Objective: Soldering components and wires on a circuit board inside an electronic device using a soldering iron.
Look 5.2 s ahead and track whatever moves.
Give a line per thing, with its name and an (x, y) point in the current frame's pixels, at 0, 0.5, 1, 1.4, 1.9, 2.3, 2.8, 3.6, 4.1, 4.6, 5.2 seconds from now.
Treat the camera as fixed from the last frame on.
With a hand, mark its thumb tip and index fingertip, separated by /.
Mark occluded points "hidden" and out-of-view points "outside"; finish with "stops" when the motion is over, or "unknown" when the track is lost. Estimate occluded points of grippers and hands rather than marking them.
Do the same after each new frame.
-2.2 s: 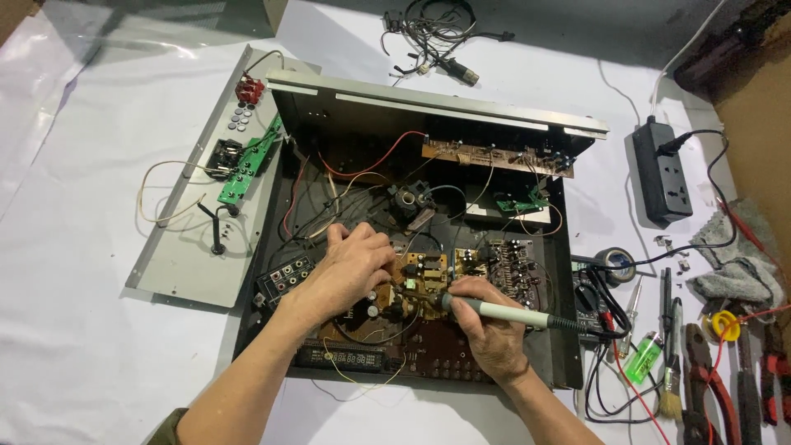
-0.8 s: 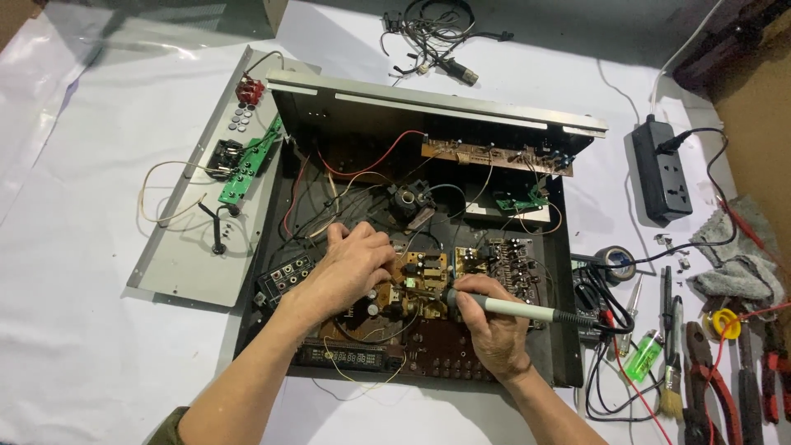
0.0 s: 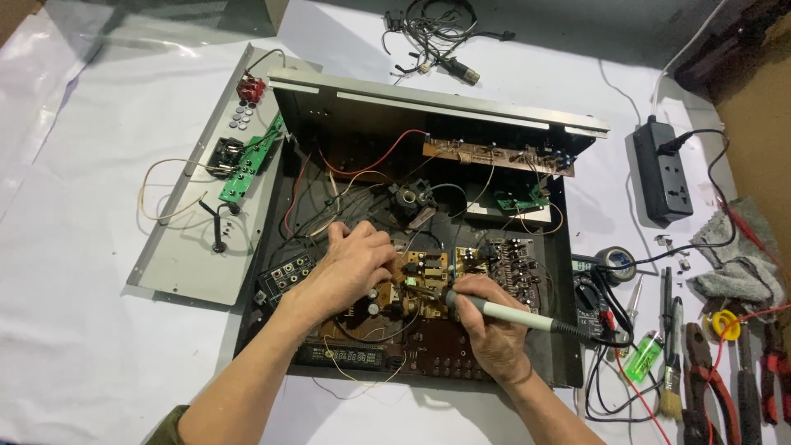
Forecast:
white and grey soldering iron: (499, 311) (500, 315) (493, 316) (491, 316) (493, 316) (498, 314) (496, 313) (489, 318) (495, 316) (505, 315) (518, 303)
left hand: (389, 278)/(391, 277) (390, 279)/(391, 275) (386, 274)/(388, 276) (388, 275)/(388, 278) (389, 275)/(388, 275) (390, 277)/(391, 276) (388, 276)/(389, 272) (389, 276)/(390, 276) (388, 276)/(388, 276) (389, 276)/(390, 278) (411, 283)/(404, 278)
right hand: (458, 299)/(454, 292) (458, 301)/(455, 296) (451, 304)/(448, 298) (448, 304)/(447, 296) (453, 305)/(448, 302) (456, 300)/(453, 296) (454, 302)/(450, 295) (446, 306)/(445, 297) (453, 304)/(451, 298) (462, 301)/(457, 296) (480, 291)/(469, 288)

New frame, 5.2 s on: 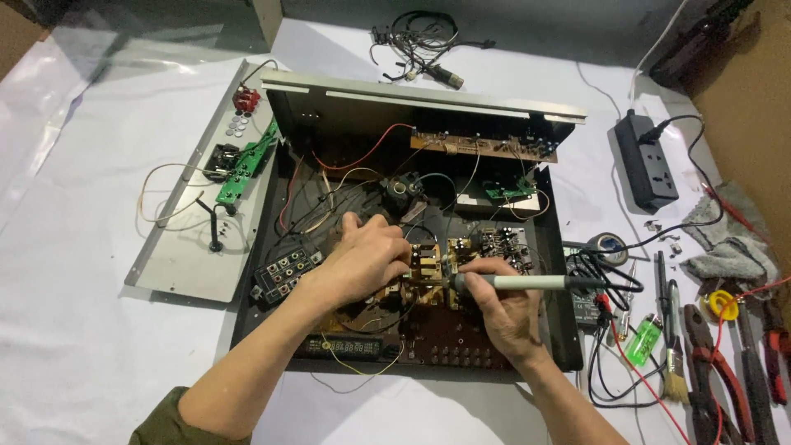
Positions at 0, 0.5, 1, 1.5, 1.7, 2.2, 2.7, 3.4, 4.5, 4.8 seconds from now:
white and grey soldering iron: (509, 282) (495, 293) (495, 293) (494, 293) (492, 293) (492, 292) (490, 293) (483, 298) (490, 299) (480, 302)
left hand: (405, 273)/(398, 268) (388, 270)/(380, 271) stops
right hand: (471, 272)/(461, 270) (452, 287)/(446, 279) (453, 287)/(447, 279) (452, 287)/(446, 279) (451, 289)/(446, 280) (452, 286)/(446, 280) (449, 289)/(444, 279) (440, 293)/(437, 281) (449, 289)/(446, 283) (438, 295)/(435, 286)

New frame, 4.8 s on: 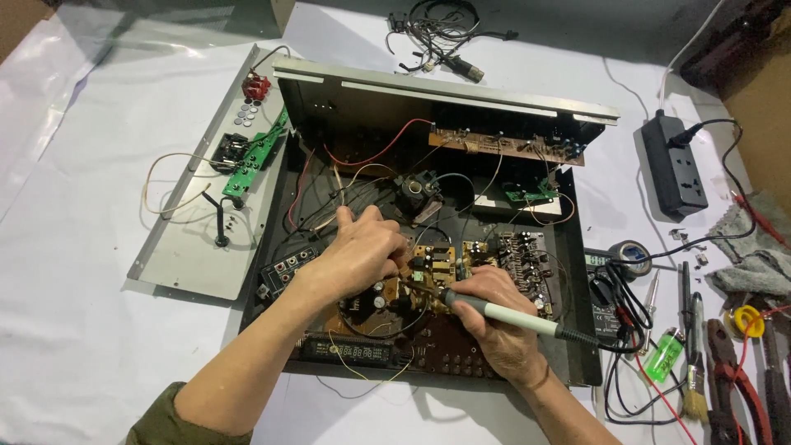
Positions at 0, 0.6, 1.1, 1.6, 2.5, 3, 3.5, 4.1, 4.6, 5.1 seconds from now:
white and grey soldering iron: (499, 313) (511, 309) (512, 309) (510, 308) (509, 309) (579, 293) (556, 286) (505, 320) stops
left hand: (395, 272)/(395, 272) (396, 273)/(392, 274) (393, 271)/(391, 274) (394, 271)/(392, 275) (399, 273)/(390, 275) (416, 276)/(412, 265) (412, 283)/(414, 270) (398, 270)/(404, 264) (397, 274)/(398, 272) (394, 271)/(396, 272)
right hand: (455, 304)/(451, 293) (466, 299)/(463, 291) (465, 296)/(463, 290) (463, 296)/(461, 292) (463, 298)/(461, 292) (532, 271)/(519, 273) (513, 272)/(504, 275) (459, 312)/(455, 296) (459, 305)/(456, 294) (458, 304)/(456, 292)

